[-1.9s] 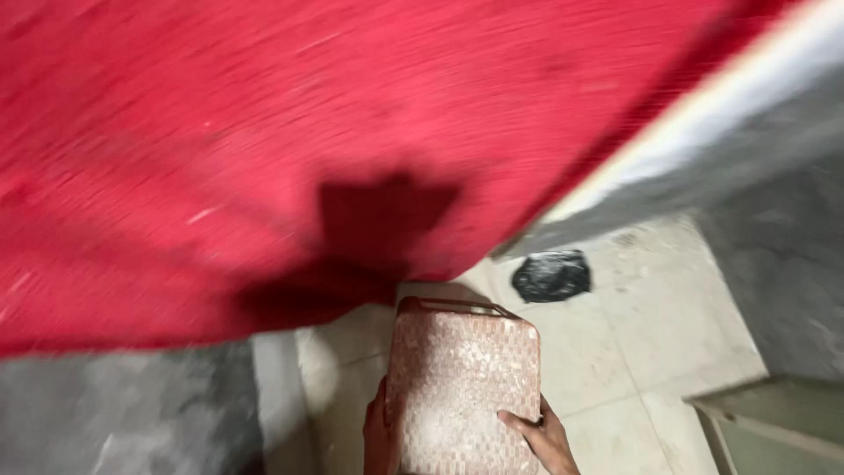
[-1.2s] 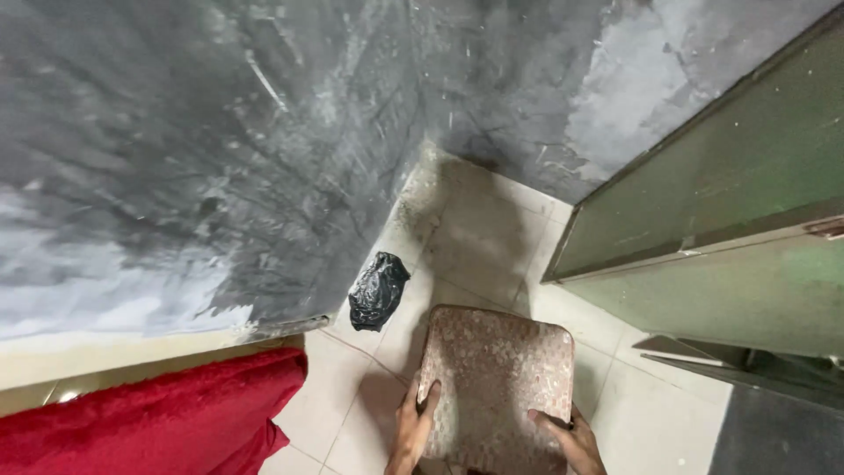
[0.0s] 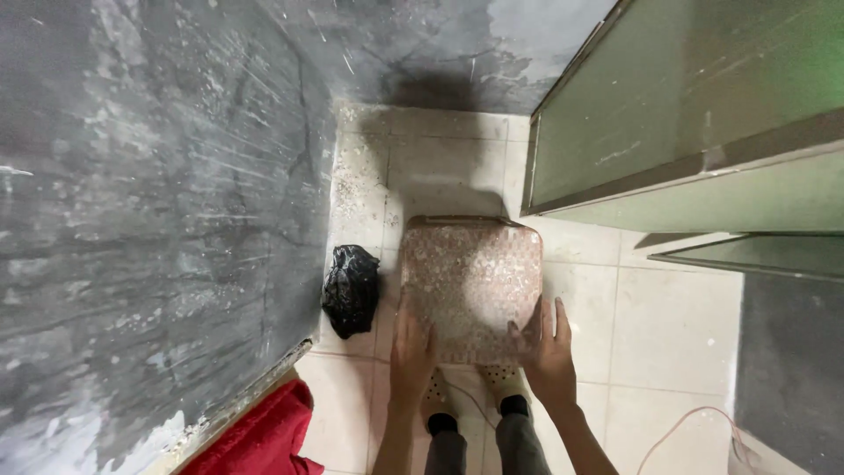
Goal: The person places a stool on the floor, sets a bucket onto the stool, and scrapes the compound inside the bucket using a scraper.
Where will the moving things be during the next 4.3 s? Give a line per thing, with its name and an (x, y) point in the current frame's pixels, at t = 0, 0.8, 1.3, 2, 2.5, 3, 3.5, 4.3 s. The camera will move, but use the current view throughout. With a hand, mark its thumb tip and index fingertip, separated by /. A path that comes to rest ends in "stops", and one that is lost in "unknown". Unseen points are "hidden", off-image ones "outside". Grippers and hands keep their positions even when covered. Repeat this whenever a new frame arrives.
white bucket of compound: hidden hidden (475, 352) (475, 352) (475, 352) (477, 330) (465, 406) (457, 416)
left hand: (435, 325)/(411, 293) (452, 414)/(429, 378) (444, 400)/(419, 365) (453, 399)/(436, 365) (423, 397)/(408, 370) (427, 343)/(412, 325) (418, 427)/(406, 405) (413, 430)/(402, 406)
right hand: (511, 333)/(545, 301) (489, 412)/(510, 366) (484, 400)/(499, 358) (510, 406)/(528, 369) (522, 401)/(540, 375) (528, 358)/(540, 349) (522, 429)/(541, 410) (518, 441)/(533, 426)

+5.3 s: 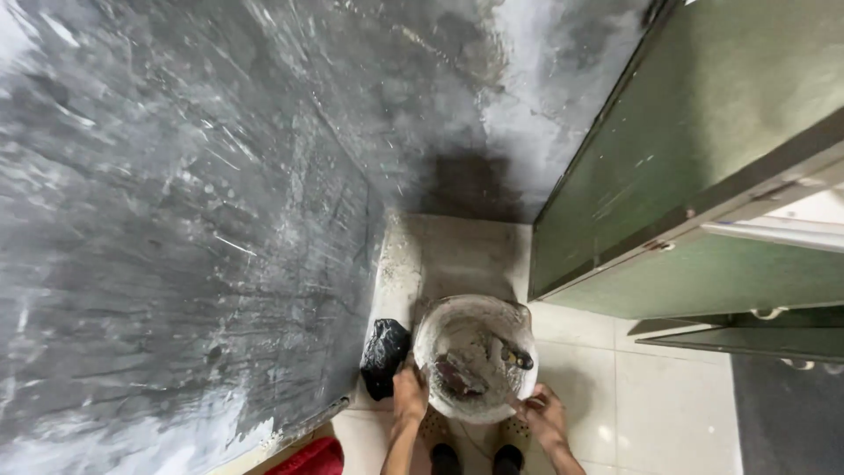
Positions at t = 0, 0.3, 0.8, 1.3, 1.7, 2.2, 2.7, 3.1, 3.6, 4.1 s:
white bucket of compound: (475, 359) (480, 307) (487, 293) (487, 293) (487, 293) (487, 293) (488, 279) (484, 277) (491, 276) (498, 278)
black-handled metal scraper: (512, 355) (512, 355) (512, 355) (510, 311) (516, 332) (511, 316) (469, 288) (450, 279) (457, 277) (476, 292)
reddish-brown plaster-stained pad: (458, 377) (458, 377) (458, 377) (451, 279) (462, 255) (484, 247) stops
left hand: (419, 370)/(412, 350) (421, 321)/(417, 305) (447, 314)/(440, 296) (462, 302)/(461, 285) (462, 282)/(470, 259) (439, 272)/(420, 251) (439, 259)/(427, 243) (434, 280)/(422, 277) (441, 286)/(433, 284) (439, 283)/(432, 282)
right hand: (508, 396)/(518, 395) (514, 360)/(525, 360) (527, 341)/(559, 329) (519, 324)/(530, 307) (531, 330)/(539, 313) (531, 347)/(532, 322) (526, 332)/(530, 326) (511, 334)/(511, 325) (501, 330)/(505, 324) (496, 335)/(500, 332)

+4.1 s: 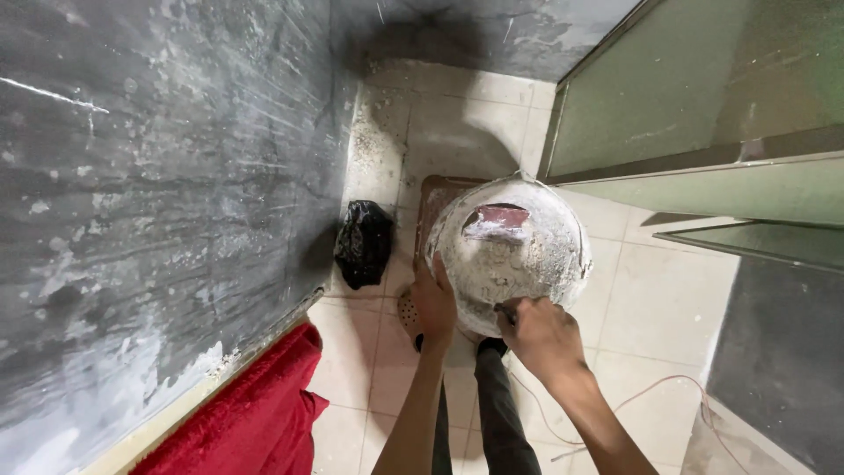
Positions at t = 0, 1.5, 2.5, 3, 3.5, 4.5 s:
white bucket of compound: (508, 257) (510, 255) (519, 259) (520, 259) (525, 269) (518, 260)
left hand: (437, 258)/(430, 255) (440, 252)/(427, 251) (444, 255)/(428, 254) (444, 273)/(428, 263) (445, 277)/(437, 270) (446, 301)/(458, 300)

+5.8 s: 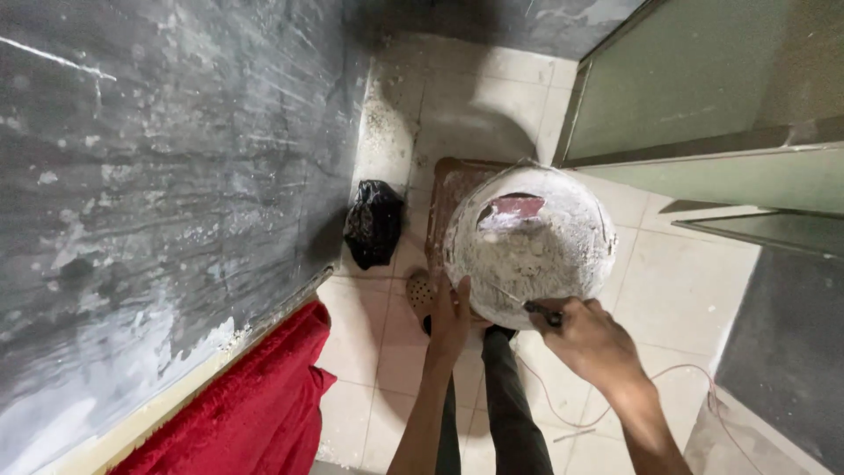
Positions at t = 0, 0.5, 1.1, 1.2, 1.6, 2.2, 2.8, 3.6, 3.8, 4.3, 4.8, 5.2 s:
black-handled metal scraper: (527, 306) (526, 304) (527, 304) (520, 299) (520, 309) (535, 315) (547, 318) (529, 284) (525, 278) (524, 276) (525, 275) (518, 293)
left hand: (466, 279)/(454, 265) (457, 264)/(439, 244) (455, 254)/(435, 239) (452, 251)/(432, 238) (450, 239)/(444, 234) (455, 234)/(446, 225) (442, 246)/(444, 243) (444, 234)/(437, 232) (446, 232)/(442, 232) (450, 235)/(446, 234) (454, 235)/(448, 233) (452, 241)/(445, 236)
right hand: (531, 317)/(538, 309) (533, 312)/(539, 305) (524, 311)/(531, 301) (525, 310)/(530, 301) (531, 315)/(535, 300) (549, 320)/(547, 309) (556, 337)/(559, 313) (537, 297)/(543, 286) (535, 293)/(542, 283) (533, 290)/(538, 280) (533, 290)/(537, 281) (522, 298)/(531, 290)

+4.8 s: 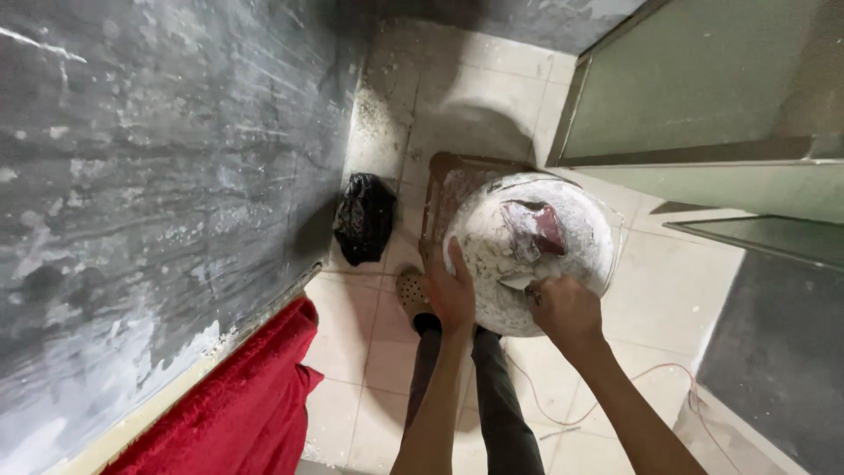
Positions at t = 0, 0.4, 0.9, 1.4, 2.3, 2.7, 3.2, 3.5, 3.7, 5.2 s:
black-handled metal scraper: (525, 286) (518, 304) (501, 295) (508, 303) (492, 293) (490, 299) (489, 286) (492, 286) (501, 294) (506, 305)
left hand: (455, 243)/(448, 240) (453, 249)/(444, 243) (453, 247)/(432, 235) (454, 267)/(462, 281) (460, 290)/(471, 299) (456, 279)/(452, 281) (462, 281)/(453, 287) (463, 283)/(455, 289) (457, 262)/(453, 262) (471, 288)/(467, 284)
right hand: (533, 302)/(537, 292) (522, 310)/(532, 302) (505, 301)/(513, 299) (517, 313)/(520, 312) (503, 306)/(502, 310) (500, 315)/(498, 317) (498, 296)/(498, 298) (501, 299)/(501, 300) (508, 307)/(511, 298) (514, 315)/(514, 312)

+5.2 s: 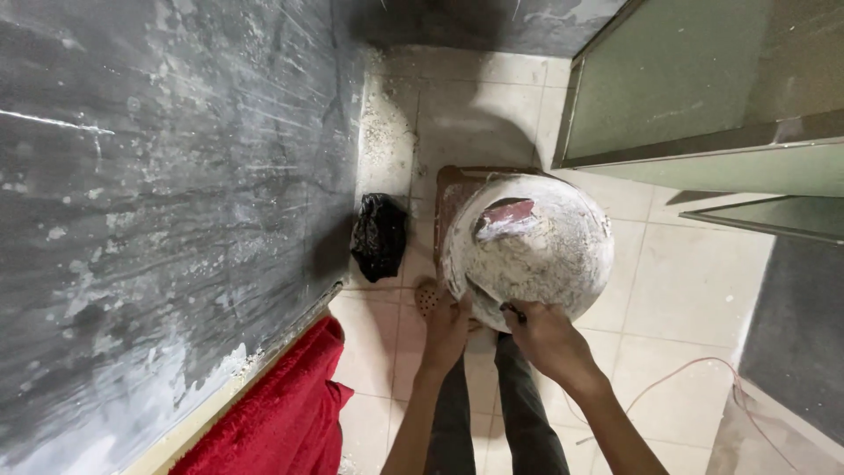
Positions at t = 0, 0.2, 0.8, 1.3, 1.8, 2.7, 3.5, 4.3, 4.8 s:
left hand: (468, 290)/(466, 286) (460, 288)/(455, 271) (455, 289)/(453, 299) (463, 287)/(456, 300) (461, 293)/(456, 298) (476, 301)/(473, 307) (455, 284)/(453, 291) stops

